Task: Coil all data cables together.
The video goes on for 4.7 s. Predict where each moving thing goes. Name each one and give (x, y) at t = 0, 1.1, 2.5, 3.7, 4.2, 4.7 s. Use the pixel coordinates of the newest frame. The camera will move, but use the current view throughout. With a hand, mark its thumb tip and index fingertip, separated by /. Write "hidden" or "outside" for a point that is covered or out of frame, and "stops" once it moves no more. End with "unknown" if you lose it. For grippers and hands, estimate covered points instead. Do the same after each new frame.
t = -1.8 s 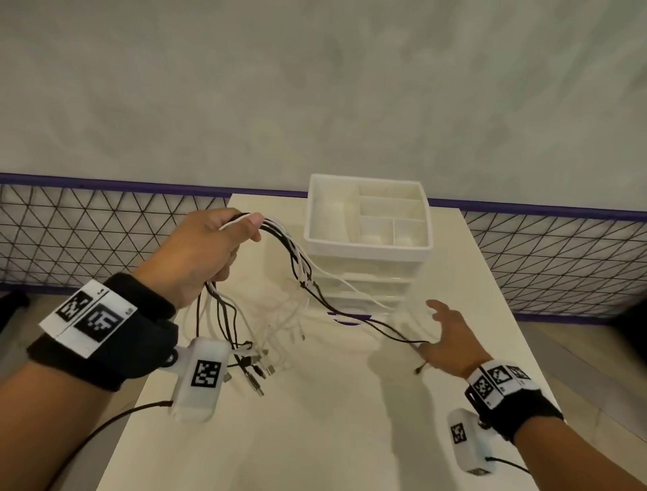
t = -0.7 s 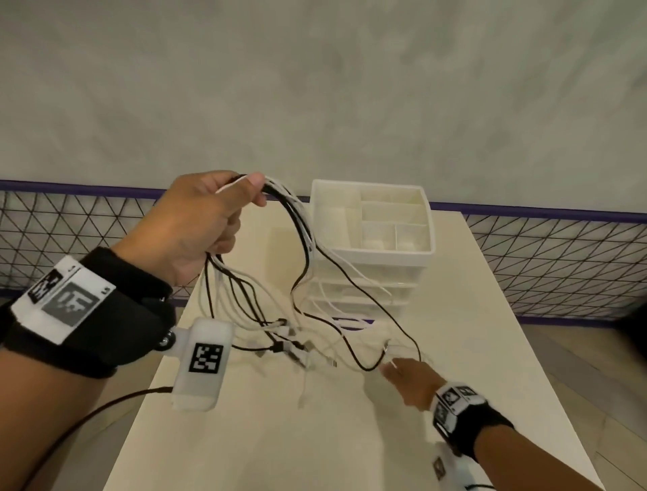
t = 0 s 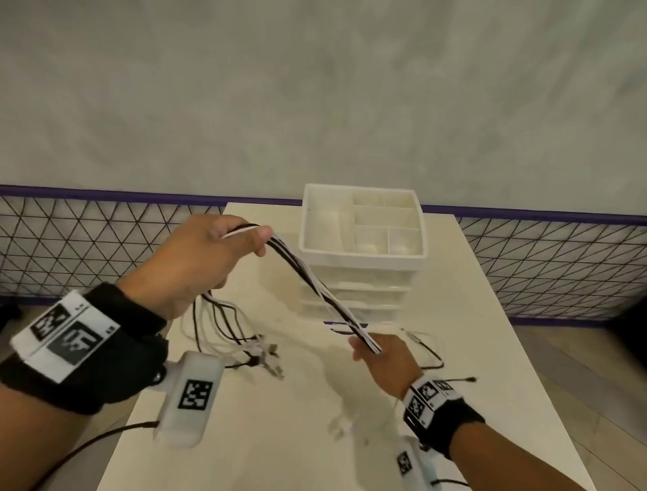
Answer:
bundle of black and white data cables: (288, 258) (348, 316) (372, 366) (340, 331) (324, 331) (332, 329)
left hand: (269, 223)/(260, 251) (352, 279)/(345, 311) (345, 338)/(326, 356) (318, 303)/(329, 319) (314, 297)/(325, 309) (311, 297)/(322, 309)
right hand: (351, 337)/(355, 359) (356, 331)/(350, 263) (409, 349)/(394, 310) (331, 335)/(335, 336) (330, 322)/(321, 332) (321, 333)/(314, 303)

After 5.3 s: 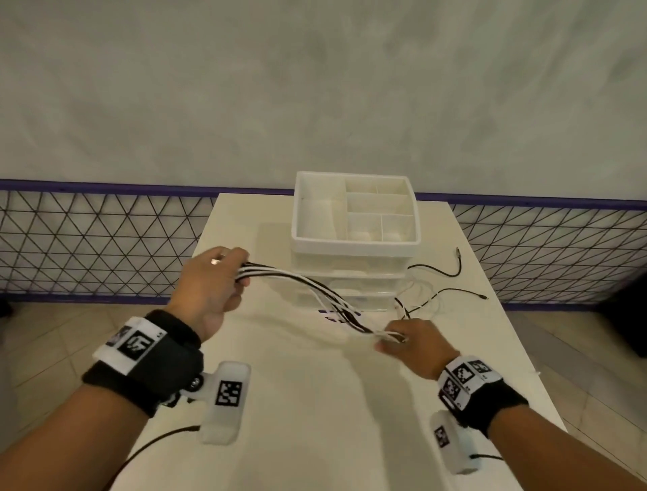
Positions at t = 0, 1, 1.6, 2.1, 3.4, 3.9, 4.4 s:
bundle of black and white data cables: (308, 283) (301, 302) (316, 313) (313, 298) (335, 293) (320, 286) (333, 285)
left hand: (248, 255)/(247, 262) (281, 287)/(289, 293) (300, 272)/(304, 304) (290, 265)/(290, 287) (280, 251)/(279, 287) (263, 233)/(269, 268) (311, 279)/(291, 315)
right hand: (374, 345)/(391, 350) (290, 291)/(281, 282) (296, 312)/(287, 284) (313, 304)/(304, 290) (439, 293)/(425, 296) (448, 324)/(439, 293) (323, 287)/(307, 281)

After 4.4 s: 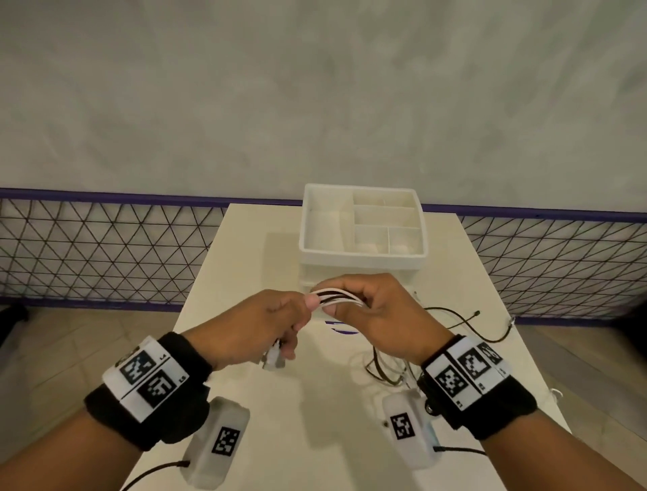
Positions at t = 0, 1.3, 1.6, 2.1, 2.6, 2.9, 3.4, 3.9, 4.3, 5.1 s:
bundle of black and white data cables: (339, 298) (349, 318) (326, 293) (320, 302) (284, 294) (322, 312) (314, 322) (312, 293) (290, 295) (319, 326)
left hand: (318, 292)/(297, 327) (385, 355)/(367, 350) (357, 300)/(355, 304) (357, 270)/(370, 291) (306, 243)/(301, 273) (369, 294)/(340, 326) (340, 348)/(339, 347) (355, 269)/(346, 296) (314, 261)/(312, 274) (356, 354)/(358, 345)
right hand: (330, 299)/(314, 293) (345, 335)/(347, 355) (368, 301)/(354, 297) (346, 302)/(320, 291) (344, 325)/(337, 336) (338, 349)/(335, 355) (365, 319)/(356, 308) (334, 308)/(317, 305) (343, 328)/(326, 303) (345, 331)/(340, 314)

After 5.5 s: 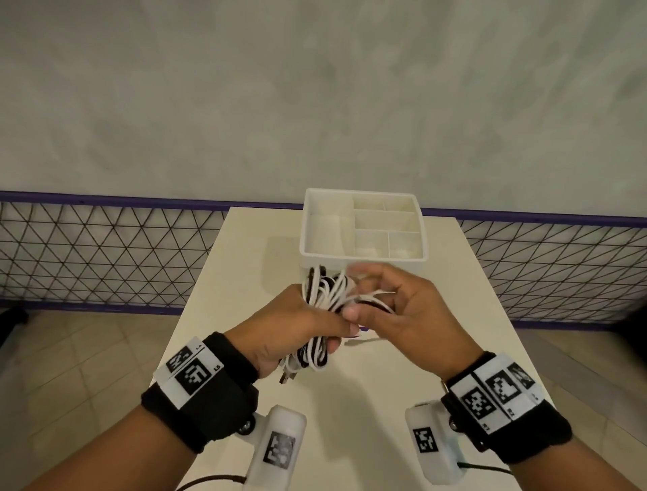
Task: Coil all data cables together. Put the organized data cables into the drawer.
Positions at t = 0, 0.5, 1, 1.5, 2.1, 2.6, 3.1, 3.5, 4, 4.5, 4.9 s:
bundle of black and white data cables: (321, 312) (314, 301) (281, 286) (318, 300) (315, 304) (327, 308) (349, 307) (387, 317) (377, 291) (346, 312) (355, 311)
translucent plastic drawer: (361, 299) (361, 299) (361, 299) (361, 299) (361, 299) (361, 299) (361, 299) (358, 291) (350, 323) stops
left hand: (355, 331)/(353, 322) (336, 274)/(353, 281) (312, 269)/(305, 283) (358, 296)/(348, 300) (339, 287)/(340, 292) (352, 294)/(355, 295) (372, 321)/(369, 306) (358, 299)/(358, 299) (360, 336)/(363, 345) (345, 322)/(358, 310) (347, 314)/(349, 316)
right hand: (349, 311)/(346, 278) (340, 301)/(322, 265) (343, 320)/(346, 313) (341, 305)/(335, 314) (310, 351)/(297, 285) (317, 332)/(318, 298) (346, 333)/(341, 316) (388, 338)/(388, 331) (379, 312)/(378, 299) (358, 335)/(339, 301) (361, 353)/(356, 319)

